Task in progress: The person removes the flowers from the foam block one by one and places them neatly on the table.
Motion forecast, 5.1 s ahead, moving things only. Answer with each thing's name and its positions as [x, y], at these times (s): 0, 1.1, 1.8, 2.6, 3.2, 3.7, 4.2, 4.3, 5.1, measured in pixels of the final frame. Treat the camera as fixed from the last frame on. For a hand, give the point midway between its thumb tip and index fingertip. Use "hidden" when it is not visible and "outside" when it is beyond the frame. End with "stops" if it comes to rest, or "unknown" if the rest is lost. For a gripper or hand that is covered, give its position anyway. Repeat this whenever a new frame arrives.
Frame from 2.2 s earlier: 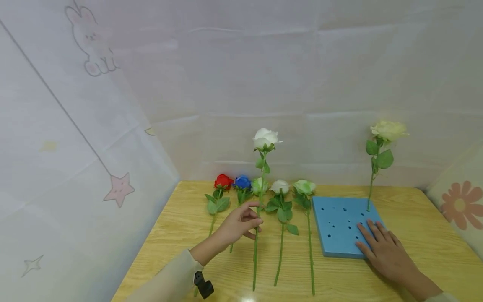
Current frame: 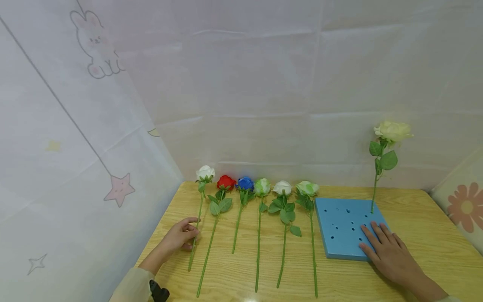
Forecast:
left hand: [192, 224] [191, 228] [188, 223] [213, 200] [241, 196] [261, 193] [279, 192] [283, 191] [311, 189]

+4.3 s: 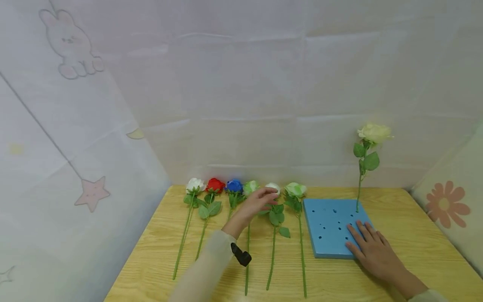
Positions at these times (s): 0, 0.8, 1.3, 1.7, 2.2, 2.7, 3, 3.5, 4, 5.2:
pale yellow rose: [361, 167] [361, 167] [361, 167] [361, 167] [361, 167] [361, 167] [361, 167] [363, 169] [366, 170] [346, 168]
left hand: [271, 193] [299, 190] [313, 190] [323, 191] [339, 194] [348, 195] [353, 195] [357, 194] [359, 193] [345, 192]

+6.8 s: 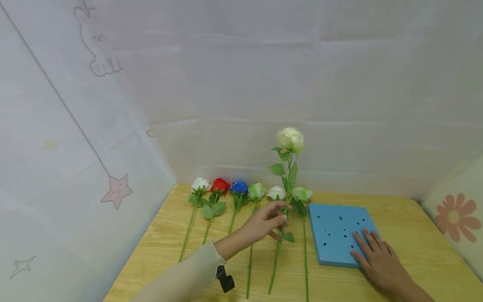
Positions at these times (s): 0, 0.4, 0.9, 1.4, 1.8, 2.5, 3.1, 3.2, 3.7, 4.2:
pale yellow rose: [288, 186] [272, 190] [251, 194] [235, 199] [222, 203] [188, 207] [175, 211] [174, 213] [171, 219] [170, 222]
left hand: [283, 212] [266, 215] [245, 218] [228, 220] [216, 223] [182, 222] [168, 223] [167, 224] [163, 227] [163, 229]

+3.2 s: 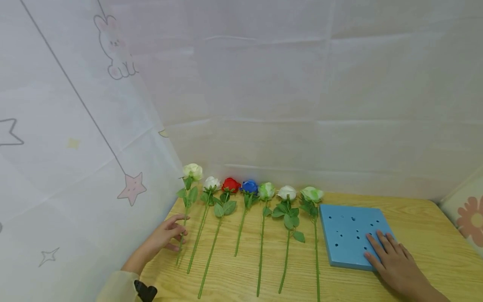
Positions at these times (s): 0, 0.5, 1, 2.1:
pale yellow rose: [186, 211] [183, 216] stops

